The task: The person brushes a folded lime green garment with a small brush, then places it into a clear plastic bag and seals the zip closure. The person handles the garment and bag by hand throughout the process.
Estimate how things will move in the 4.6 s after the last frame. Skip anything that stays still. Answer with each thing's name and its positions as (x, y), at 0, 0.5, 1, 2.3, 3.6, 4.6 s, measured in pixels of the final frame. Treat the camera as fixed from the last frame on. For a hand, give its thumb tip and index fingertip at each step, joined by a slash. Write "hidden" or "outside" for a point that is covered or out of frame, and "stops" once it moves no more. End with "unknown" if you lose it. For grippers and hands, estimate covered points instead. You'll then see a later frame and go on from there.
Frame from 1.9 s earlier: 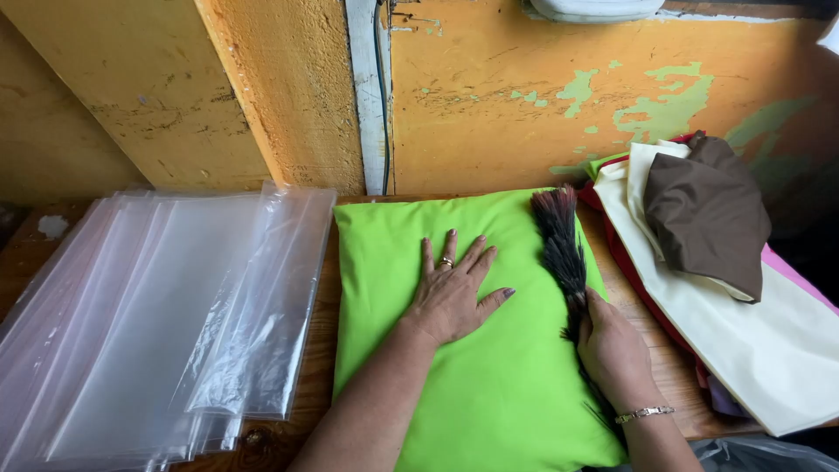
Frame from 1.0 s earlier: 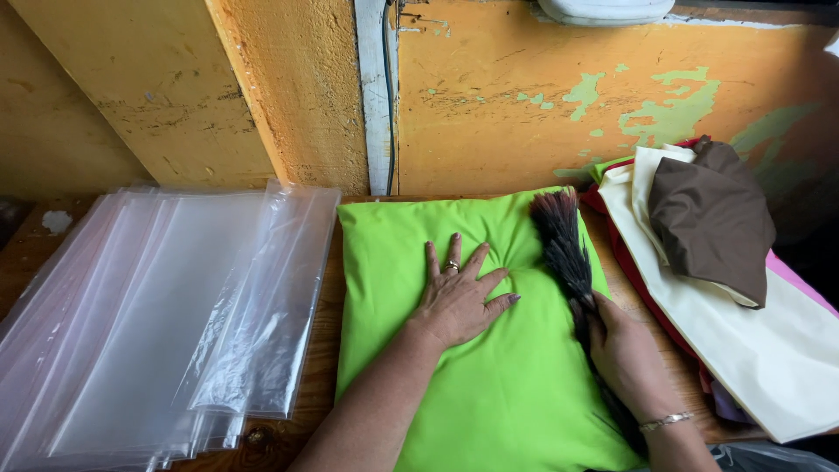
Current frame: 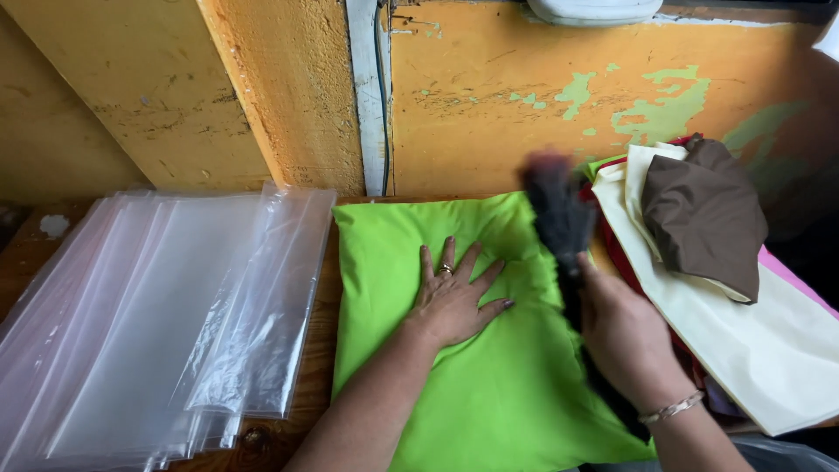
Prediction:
lime green folded fabric cover: (482, 334) (487, 332) (477, 334) (473, 333) (501, 337) (482, 326)
black feather brush: (573, 282) (608, 290) (577, 291) (609, 351) (560, 290) (579, 265)
left hand: (511, 301)/(503, 262) (504, 277)/(481, 232) (488, 262)/(458, 212) (475, 265)/(443, 253) (467, 245)/(438, 219) (451, 255)/(421, 208)
right hand: (586, 296)/(581, 255) (616, 286)/(616, 258) (589, 303)/(583, 270) (621, 396)/(621, 385) (571, 299)/(564, 276) (586, 266)/(584, 248)

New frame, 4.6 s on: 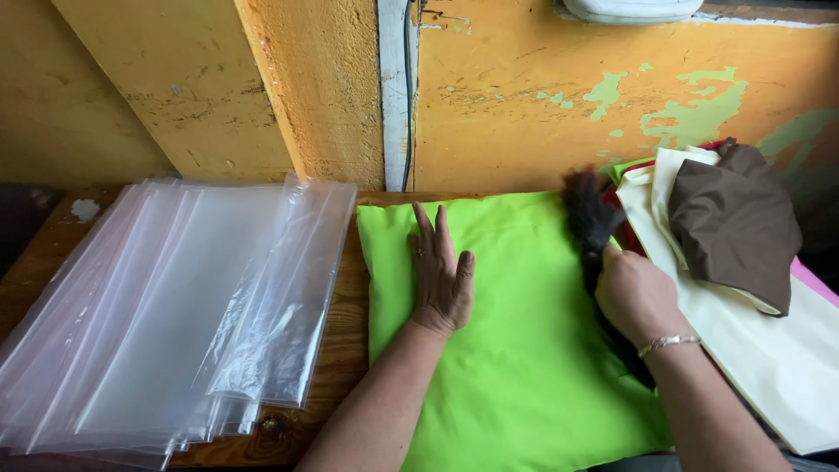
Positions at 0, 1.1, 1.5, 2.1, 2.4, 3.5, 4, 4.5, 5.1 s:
lime green folded fabric cover: (501, 328) (509, 334) (512, 330) (512, 334) (515, 332) (517, 326) (515, 328) (528, 317) (526, 317)
black feather brush: (600, 270) (620, 321) (566, 344) (626, 329) (507, 335) (542, 298) (608, 296) (513, 346) (536, 340)
left hand: (473, 254)/(442, 206) (487, 259)/(459, 216) (491, 260)/(463, 218) (483, 262)/(454, 214) (470, 262)/(441, 208) (472, 262)/(441, 208) (467, 261)/(442, 210) (467, 260)/(440, 211) (474, 258)/(452, 215)
right hand: (608, 271)/(606, 252) (632, 341)/(632, 308) (586, 397)/(579, 342) (638, 362)/(640, 317) (529, 341)/(509, 307) (555, 305)/(553, 270) (623, 300)/(618, 286) (535, 380)/(523, 331) (557, 385)/(551, 329)

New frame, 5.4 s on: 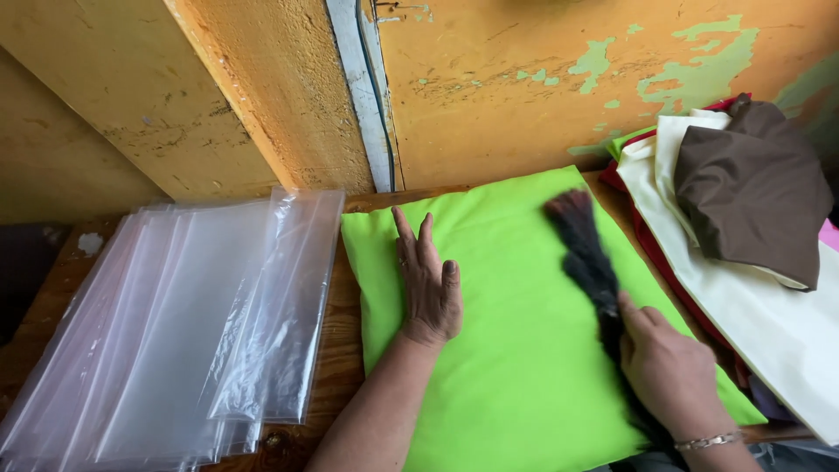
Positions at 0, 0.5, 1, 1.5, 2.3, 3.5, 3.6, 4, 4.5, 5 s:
black feather brush: (610, 317) (523, 373) (605, 310) (636, 306) (632, 298) (634, 296) (637, 292) (503, 337) (612, 284) (656, 299)
left hand: (452, 264)/(429, 214) (450, 262)/(426, 211) (455, 264)/(430, 212) (458, 267)/(435, 213) (456, 265)/(433, 214) (474, 260)/(444, 209) (473, 259)/(444, 209) (459, 259)/(429, 207) (498, 268)/(472, 237) (492, 273)/(465, 234)
right hand: (624, 332)/(620, 293) (544, 408)/(529, 359) (621, 343)/(621, 293) (651, 323)/(648, 286) (641, 307)/(643, 273) (642, 306)/(646, 274) (644, 306)/(649, 273) (520, 354)/(502, 316) (621, 293)/(625, 283) (659, 309)/(667, 305)

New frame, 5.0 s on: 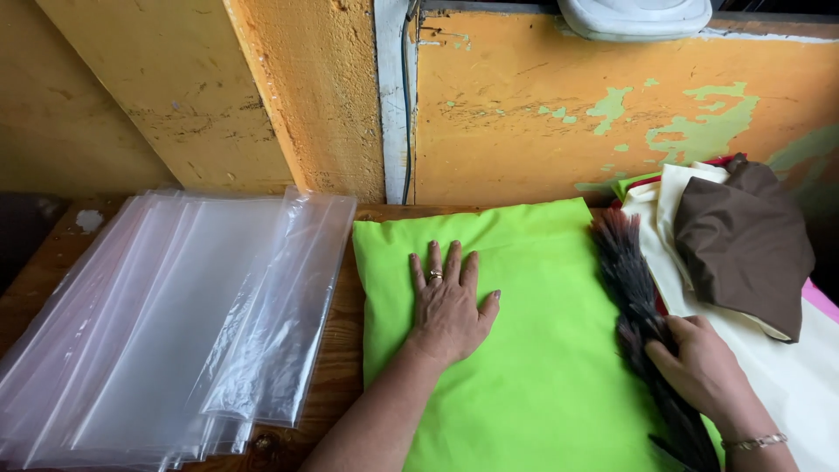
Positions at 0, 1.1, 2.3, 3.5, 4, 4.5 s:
lime green folded fabric cover: (505, 341) (499, 353) (489, 343) (491, 340) (491, 347) (487, 349)
black feather brush: (649, 334) (545, 246) (575, 325) (518, 360) (621, 346) (563, 316)
left hand: (498, 292)/(474, 251) (505, 311)/(499, 310) (486, 295)/(466, 258) (475, 306)/(469, 254) (484, 278)/(458, 235) (461, 288)/(449, 230)
right hand: (651, 344)/(658, 342) (562, 244)/(559, 236) (598, 337)/(584, 305) (545, 409)/(526, 351) (628, 352)/(634, 323) (577, 319)/(570, 291)

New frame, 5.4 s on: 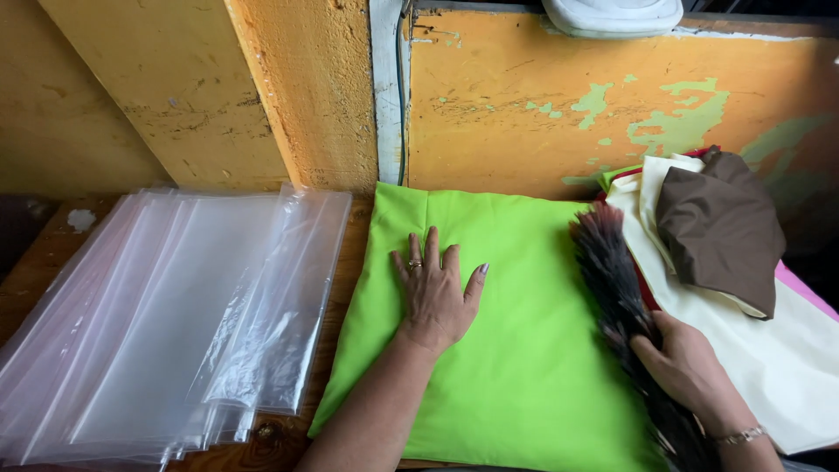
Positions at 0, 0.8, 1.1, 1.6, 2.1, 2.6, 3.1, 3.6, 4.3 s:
lime green folded fabric cover: (490, 330) (507, 327) (514, 316) (501, 318) (503, 318) (507, 318) (508, 328) stops
black feather brush: (637, 333) (634, 313) (502, 319) (588, 277) (592, 295) (526, 335) (643, 335) (642, 305) (572, 296)
left hand: (484, 268)/(455, 249) (498, 289)/(468, 251) (466, 305)/(457, 234) (486, 268)/(469, 235) (489, 276)/(465, 235) (470, 295)/(456, 254) (498, 286)/(469, 239) (542, 284)/(535, 242) (498, 278)/(482, 249)
right hand: (636, 341)/(653, 347) (636, 309)/(652, 318) (517, 326)/(500, 287) (594, 274)/(588, 247) (604, 294)/(589, 262) (549, 361)/(528, 311) (646, 348)/(662, 350) (644, 313)/(650, 277) (582, 295)/(572, 265)

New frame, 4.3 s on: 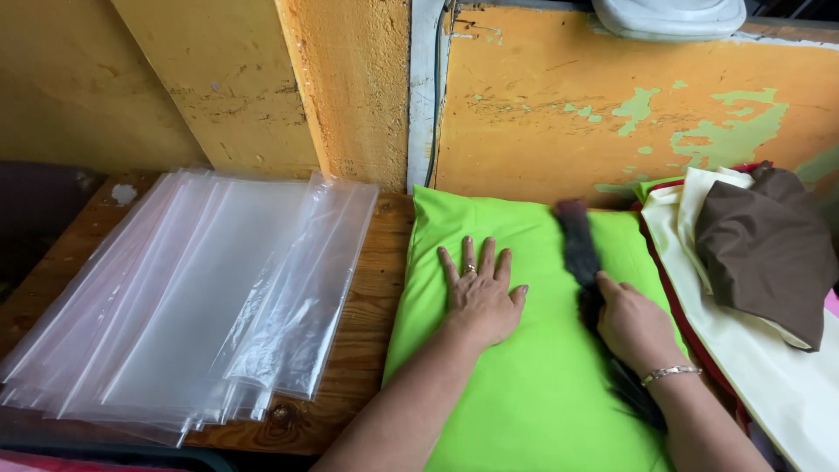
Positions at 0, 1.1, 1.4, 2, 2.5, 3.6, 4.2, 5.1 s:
lime green folded fabric cover: (532, 336) (537, 343) (527, 342) (511, 337) (526, 334) stops
black feather brush: (596, 308) (547, 361) (653, 340) (655, 312) (661, 291) (661, 291) (675, 323) (512, 364)
left hand: (521, 283)/(506, 253) (522, 301)/(503, 246) (522, 285)/(488, 245) (471, 276)/(448, 232) (523, 297)/(498, 249) (472, 274)/(437, 241) (523, 336)/(509, 290) (476, 365)/(450, 256)
right hand: (608, 308)/(599, 276) (565, 389)/(551, 339) (668, 353)/(661, 312) (648, 309)/(654, 278) (634, 323)/(625, 310) (574, 338)/(576, 301) (672, 321)/(684, 329) (566, 396)/(526, 352)

